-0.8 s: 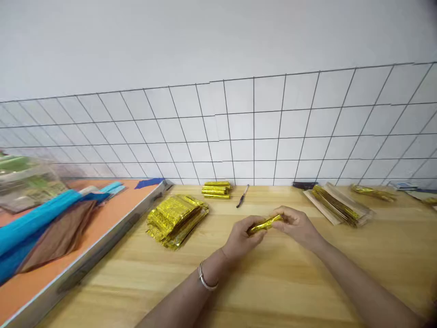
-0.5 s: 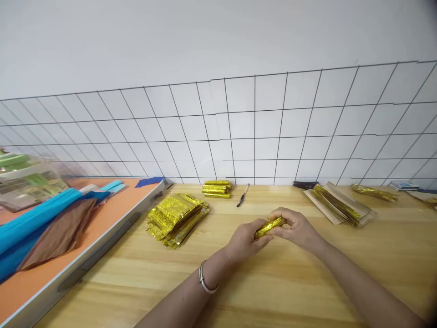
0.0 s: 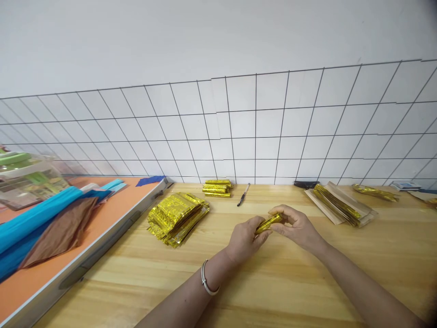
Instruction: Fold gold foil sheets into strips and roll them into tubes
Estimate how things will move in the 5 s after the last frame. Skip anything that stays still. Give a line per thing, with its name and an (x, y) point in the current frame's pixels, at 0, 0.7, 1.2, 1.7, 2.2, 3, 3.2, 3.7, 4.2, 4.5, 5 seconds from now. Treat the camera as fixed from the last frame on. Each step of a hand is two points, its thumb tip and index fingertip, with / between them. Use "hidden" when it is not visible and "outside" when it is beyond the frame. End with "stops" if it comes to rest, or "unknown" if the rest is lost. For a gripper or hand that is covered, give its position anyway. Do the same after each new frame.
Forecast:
left hand: (268, 232)/(265, 228) (264, 229)/(266, 220) (260, 227)/(265, 219) (260, 229)/(266, 218) (262, 229)/(267, 217) (260, 226)/(266, 217) (261, 226)/(266, 218) (261, 226)/(267, 228) (259, 232)/(264, 222) (257, 230)/(261, 225) (256, 231)/(258, 227)
right hand: (273, 226)/(271, 216) (270, 224)/(266, 215) (275, 220)/(267, 209) (274, 221)/(269, 214) (273, 219)/(271, 216) (271, 220)/(270, 211) (270, 223)/(269, 213) (268, 226)/(267, 217) (271, 219)/(271, 221) (266, 231)/(265, 226) (267, 232)/(264, 228)

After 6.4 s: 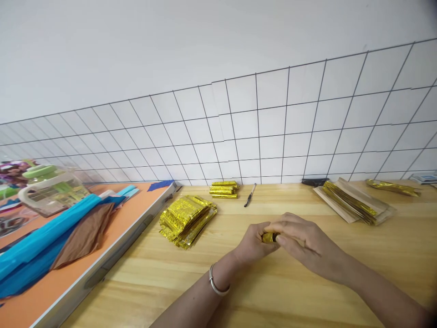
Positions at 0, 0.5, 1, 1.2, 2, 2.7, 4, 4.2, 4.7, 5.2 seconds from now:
gold foil tube: (269, 238) (274, 238) (279, 214) (285, 213) (272, 216) (261, 222) (265, 227) (266, 228) (267, 227) (234, 202)
left hand: (282, 244)/(281, 240) (277, 242)/(272, 243) (250, 203)/(262, 205) (255, 209)/(268, 218) (245, 218)/(252, 214) (243, 226)/(245, 222) (257, 235)/(259, 221) (259, 234)/(261, 223) (260, 233)/(263, 222) (229, 205)/(231, 201)
right hand: (280, 240)/(265, 235) (286, 233)/(279, 239) (299, 213)/(295, 210) (303, 213)/(298, 210) (293, 215)/(293, 217) (283, 227)/(279, 225) (277, 234)/(275, 225) (277, 233)/(275, 226) (278, 232)/(276, 226) (279, 226)/(276, 219)

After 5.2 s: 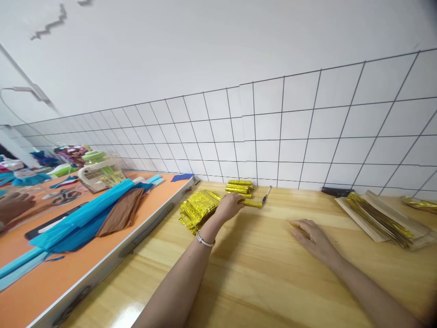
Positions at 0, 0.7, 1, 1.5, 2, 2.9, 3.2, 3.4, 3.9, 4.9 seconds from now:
gold foil tube: (249, 202) (243, 195) (239, 196) stops
stack of gold foil sheets: (199, 210) (199, 210) (199, 210) (208, 213) (245, 260) (285, 259) (286, 262) (290, 267) (323, 248) (339, 217)
left hand: (243, 204)/(246, 200) (245, 196)/(243, 191) (224, 193)/(224, 188) (200, 201)/(198, 199) (236, 244)/(228, 228) (250, 226)/(244, 217) (255, 260)/(253, 248) (269, 276)/(270, 259) (323, 262)/(314, 244) (308, 230)/(298, 220)
right hand: (294, 233)/(290, 225) (294, 235)/(290, 226) (294, 236)/(291, 228) (294, 237)/(291, 231) (293, 235)/(290, 231) (304, 244)/(302, 229) (299, 249)/(295, 227) (299, 250)/(293, 227) (325, 230)/(322, 216) (333, 221)/(332, 218)

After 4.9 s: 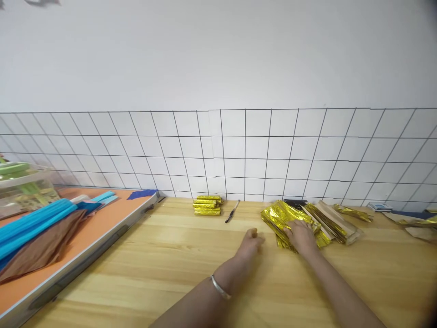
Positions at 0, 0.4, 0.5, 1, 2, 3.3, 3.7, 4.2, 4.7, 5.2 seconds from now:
gold foil sheet with brown paper backing: (287, 215) (290, 203) (286, 208) outside (228, 283) (233, 282) (235, 273) (237, 269) (240, 270) (238, 260)
left hand: (265, 239)/(259, 230) (231, 253)/(231, 249) (227, 253)/(228, 246) (198, 277)/(204, 264) (216, 280)/(229, 266) (208, 305)/(223, 296) (217, 277)/(215, 289) (220, 265)/(219, 257) (221, 266)/(221, 263) (220, 249)/(220, 243)
right hand: (286, 228)/(287, 225) (296, 217)/(292, 217) (296, 220)/(289, 216) (280, 262)/(276, 259) (231, 289)/(232, 291) (258, 326)/(240, 293) (255, 274)/(251, 267) (255, 264)/(256, 261) (254, 266)/(260, 241) (256, 259)/(257, 266)

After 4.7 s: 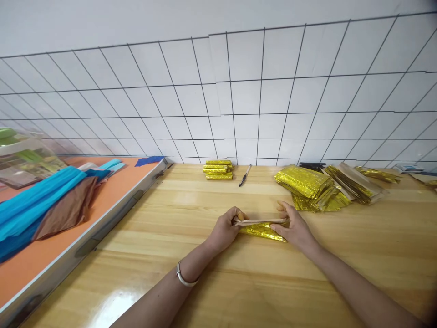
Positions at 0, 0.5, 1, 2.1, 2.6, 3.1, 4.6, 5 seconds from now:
left hand: (242, 225)/(242, 223) (242, 211)/(240, 206) (237, 209)/(239, 212) (239, 216)/(235, 218) (253, 233)/(260, 230) (262, 256)/(266, 229) (228, 260)/(236, 236) (234, 251)/(235, 242)
right hand: (274, 225)/(279, 204) (280, 220)/(279, 225) (279, 220)/(284, 228) (279, 223)/(280, 229) (278, 223)/(279, 229) (276, 226)/(274, 220) (280, 272)/(269, 244) (286, 271)/(276, 244)

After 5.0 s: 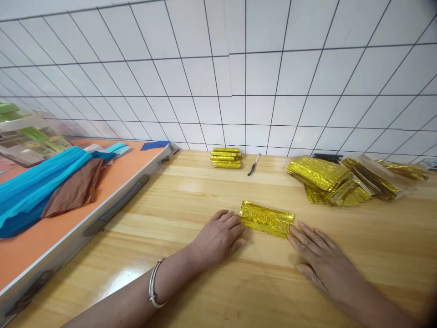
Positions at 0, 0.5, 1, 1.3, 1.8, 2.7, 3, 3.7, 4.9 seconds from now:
left hand: (244, 241)/(245, 232) (267, 226)/(273, 223) (265, 234)/(272, 218) (262, 233)/(270, 216) (258, 233)/(258, 208) (254, 226)/(258, 207) (252, 226)/(255, 204) stops
right hand: (299, 265)/(289, 237) (301, 251)/(290, 238) (253, 230)/(251, 207) (260, 235)/(262, 206) (286, 241)/(283, 213) (283, 254)/(272, 233) (291, 238)/(284, 236) (291, 235)/(289, 212) (293, 235)/(291, 209)

